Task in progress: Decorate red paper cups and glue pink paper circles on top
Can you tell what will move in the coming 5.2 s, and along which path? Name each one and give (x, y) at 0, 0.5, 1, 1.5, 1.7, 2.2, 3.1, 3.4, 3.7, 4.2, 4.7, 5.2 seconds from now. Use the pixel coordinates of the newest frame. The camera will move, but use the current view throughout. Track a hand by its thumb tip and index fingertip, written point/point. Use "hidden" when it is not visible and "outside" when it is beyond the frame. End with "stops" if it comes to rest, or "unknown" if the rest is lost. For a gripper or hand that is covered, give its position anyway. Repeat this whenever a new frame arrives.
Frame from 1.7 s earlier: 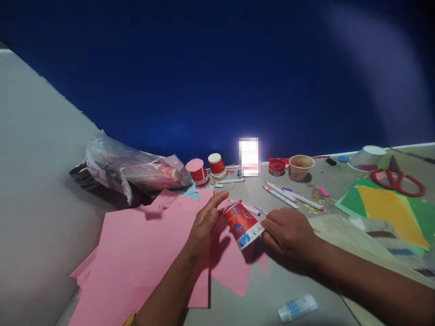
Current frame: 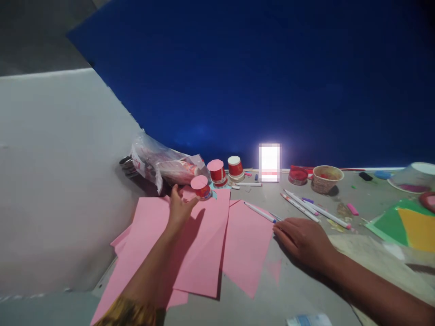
white and blue glue stick: (307, 321) (305, 245) (304, 197) (292, 207) (282, 218) (278, 227) (277, 230) (279, 227) (279, 224) (280, 226) (282, 225) (287, 219)
left hand: (200, 195)/(184, 183) (252, 274)/(254, 267) (268, 246)/(273, 241) (272, 225)/(272, 227) (273, 228)/(272, 225) (265, 224)/(270, 222) (262, 226)/(269, 231) (262, 220)/(262, 224) (260, 217)/(261, 219) (259, 222)/(266, 216) (263, 232)/(273, 218) (261, 227)/(272, 218)
right hand: (276, 227)/(276, 234) (316, 325)/outside (295, 202)/(306, 204) (286, 212)/(287, 210) (284, 220)/(279, 217) (280, 234)/(273, 226) (277, 237)/(274, 229) (280, 232)/(275, 227) (279, 230)/(276, 224) (280, 232)/(276, 224) (279, 231)/(276, 224) (281, 226)/(280, 223)

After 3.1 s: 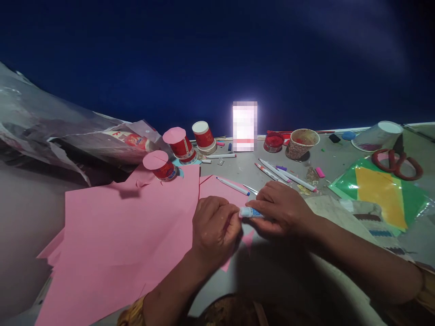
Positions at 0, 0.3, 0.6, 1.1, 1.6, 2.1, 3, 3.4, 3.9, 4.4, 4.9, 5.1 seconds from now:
white and blue glue stick: (249, 213) (252, 208) (252, 205) (253, 209) (254, 208) (260, 200) (253, 202) (253, 202) (256, 200) (290, 158) (286, 154) (282, 155)
left hand: (232, 210)/(240, 215) (233, 203)/(233, 206) (231, 200)/(232, 200) (229, 208)/(237, 200) (234, 218)/(245, 202) (231, 212)/(243, 201) (233, 214)/(244, 197) (236, 219)/(245, 195) (232, 210)/(237, 192) (237, 209)/(231, 225) (237, 210)/(235, 237) (255, 229)/(249, 240)
right hand: (249, 215)/(246, 207) (252, 210)/(247, 205) (252, 209)/(248, 202) (252, 212)/(248, 204) (252, 212)/(248, 204) (253, 205)/(253, 202) (252, 210)/(249, 206) (252, 210)/(251, 212) (255, 205)/(254, 214) (283, 160)/(282, 161) (281, 157)/(285, 160) (277, 159)/(281, 162)

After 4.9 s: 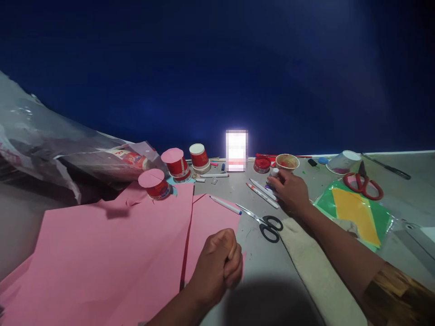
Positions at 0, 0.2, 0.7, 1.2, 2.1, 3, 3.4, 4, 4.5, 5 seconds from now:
red paper cup with white base: (198, 155) (198, 155) (198, 155) (198, 155) (199, 158) (213, 166) (240, 195) (231, 227) stops
red paper cup with white base: hidden hidden hidden hidden hidden (227, 174) (259, 203) (247, 194) (210, 140) (207, 156)
left hand: (231, 228)/(228, 258) (248, 246)/(243, 260) (265, 273)/(254, 271) (226, 309)/(213, 311) (204, 150)/(195, 149) (205, 160)/(202, 159) (232, 190)/(228, 185) (232, 216)/(229, 171) (208, 131)/(202, 126) (212, 153)/(205, 143)
right hand: (270, 178)/(274, 181) (267, 180)/(271, 182) (272, 182)/(275, 185) (256, 201)/(257, 207) (254, 203)/(254, 210) (243, 202)/(242, 199) (255, 203)/(258, 211) (264, 196)/(258, 201) (262, 196)/(254, 198) (257, 199)/(252, 202)

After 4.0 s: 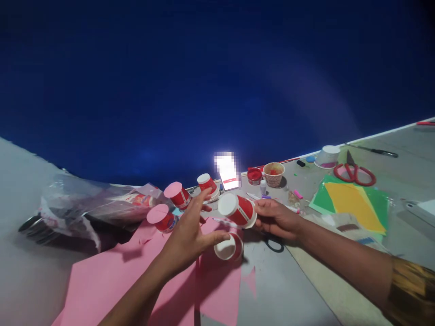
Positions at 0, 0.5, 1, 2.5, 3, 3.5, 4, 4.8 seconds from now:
red paper cup with white base: (228, 247) (228, 247) (228, 247) (227, 230) (236, 224) (236, 227) (236, 231) (235, 236)
red paper cup with white base: (238, 210) (201, 169) (204, 182) (200, 183) stops
left hand: (228, 233)/(219, 193) (198, 162)/(193, 159) (208, 178)/(201, 170) (220, 225)/(223, 221) (246, 254)/(222, 209) (239, 254)/(224, 211) (239, 254)/(225, 214) (239, 254)/(225, 220)
right hand: (252, 208)/(253, 214) (251, 209)/(249, 212) (249, 212)/(249, 216) (247, 232)/(243, 219) (253, 230)/(258, 239) (257, 229)/(259, 235) (249, 239)/(252, 240) (246, 257)/(253, 246)

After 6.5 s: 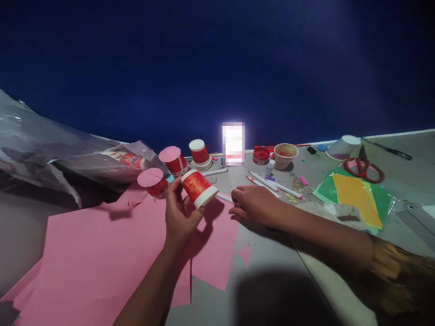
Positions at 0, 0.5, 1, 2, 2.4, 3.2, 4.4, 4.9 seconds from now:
red paper cup with white base: (198, 188) (210, 205) (227, 211) (223, 215) stops
white marker with blue end: (226, 199) (226, 197) (261, 217) (246, 234) (247, 238) (246, 240) (246, 242) (245, 247)
left hand: (206, 202)/(184, 179) (211, 226)/(201, 190) (228, 231)/(221, 195) (223, 234)/(224, 197) (225, 234)/(224, 198) (226, 235)/(224, 198) (227, 234)/(225, 198) (230, 234)/(225, 197)
right hand: (232, 211)/(236, 206) (230, 199)/(225, 193) (262, 217)/(254, 212) (247, 229)/(245, 231) (249, 233)/(243, 235) (249, 236)/(242, 236) (247, 236)/(240, 237) (248, 240)/(242, 243)

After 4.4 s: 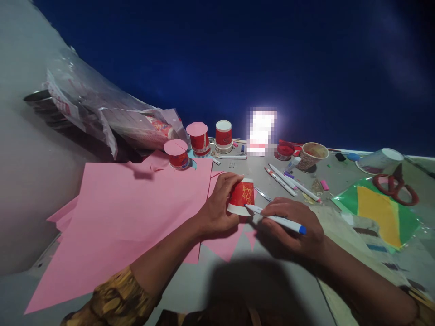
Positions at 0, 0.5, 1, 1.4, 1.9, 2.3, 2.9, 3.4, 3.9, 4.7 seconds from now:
white marker with blue end: (276, 218) (276, 222) (274, 225) (278, 219) (277, 225) (277, 225) (279, 222) (281, 220) (279, 222) (284, 222)
right hand: (266, 218)/(261, 216) (267, 221)/(261, 222) (265, 227)/(261, 227) (269, 219)/(264, 218) (268, 226)/(264, 227) (266, 227)/(263, 228) (268, 221)/(263, 221) (270, 219)/(264, 218) (267, 221)/(262, 220) (272, 220)/(267, 218)

